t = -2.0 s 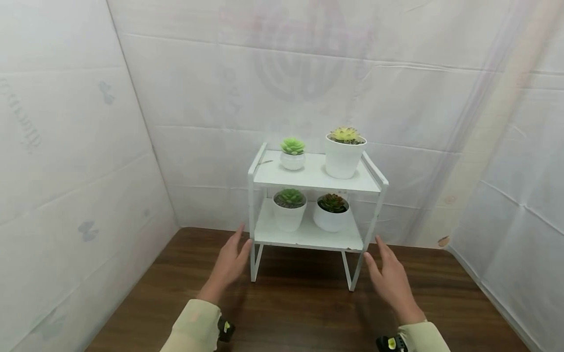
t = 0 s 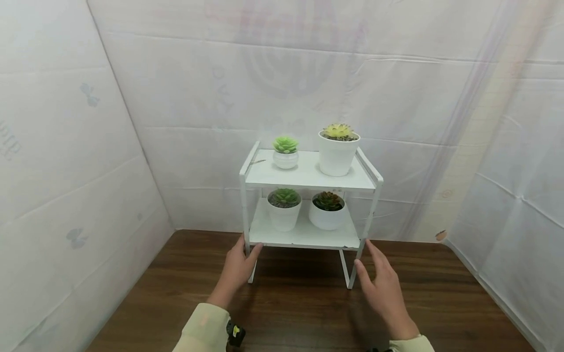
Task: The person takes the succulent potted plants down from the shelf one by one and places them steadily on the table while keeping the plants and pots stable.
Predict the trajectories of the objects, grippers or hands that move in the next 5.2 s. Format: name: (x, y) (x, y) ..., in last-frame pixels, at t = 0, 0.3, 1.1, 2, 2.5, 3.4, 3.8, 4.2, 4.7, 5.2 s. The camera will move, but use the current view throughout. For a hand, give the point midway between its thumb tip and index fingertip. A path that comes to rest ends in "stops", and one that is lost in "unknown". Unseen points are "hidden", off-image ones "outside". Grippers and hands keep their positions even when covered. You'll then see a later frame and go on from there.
right hand: (356, 251) (355, 251) (342, 242) (328, 226) (327, 219) (328, 209) unknown

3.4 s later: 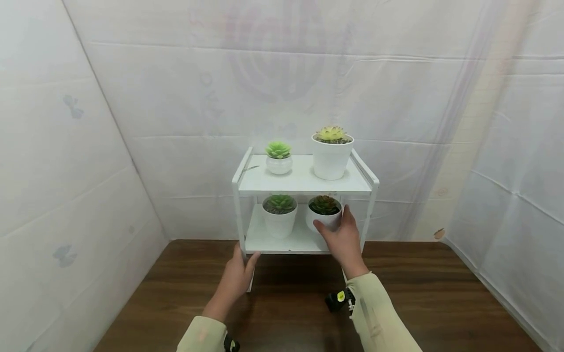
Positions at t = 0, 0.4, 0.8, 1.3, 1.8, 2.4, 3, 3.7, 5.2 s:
red-green succulent in round white pot: (323, 214) (324, 214) (324, 214) (324, 214) (324, 214) (325, 214) (324, 217) (322, 226) (338, 247)

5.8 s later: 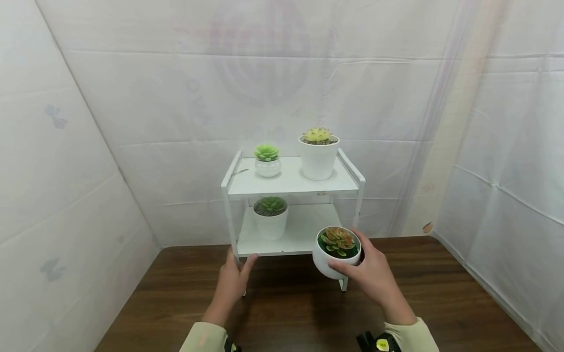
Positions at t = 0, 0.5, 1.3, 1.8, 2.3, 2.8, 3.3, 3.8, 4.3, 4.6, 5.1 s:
red-green succulent in round white pot: (337, 252) (344, 258) (356, 265) (364, 270) (367, 272) (371, 276) (371, 276) (370, 276) (368, 276) (368, 276) (366, 271)
right hand: (332, 244) (338, 251) (353, 259) (360, 263) (364, 266) (367, 269) (367, 271) (366, 271) (365, 273) (364, 272) (364, 268)

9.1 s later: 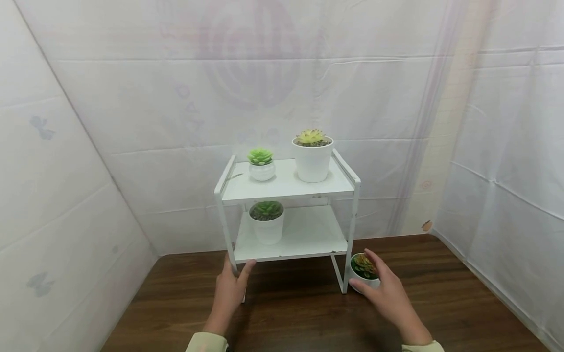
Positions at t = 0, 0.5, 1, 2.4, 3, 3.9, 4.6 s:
right hand: (352, 264) (347, 264) (343, 264) (329, 257) unknown

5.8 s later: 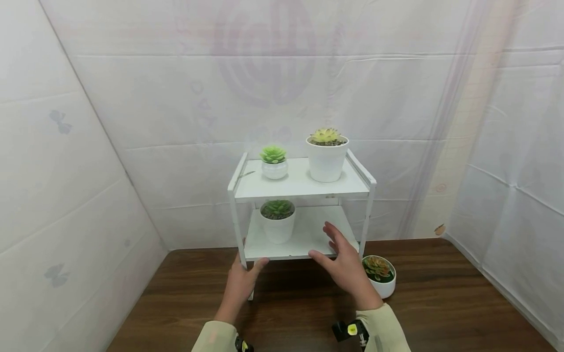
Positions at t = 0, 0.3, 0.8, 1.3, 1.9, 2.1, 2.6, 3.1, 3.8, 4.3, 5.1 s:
right hand: (311, 238) (310, 237) (306, 236) (301, 234) (296, 230) (294, 229) (292, 227) (289, 225) unknown

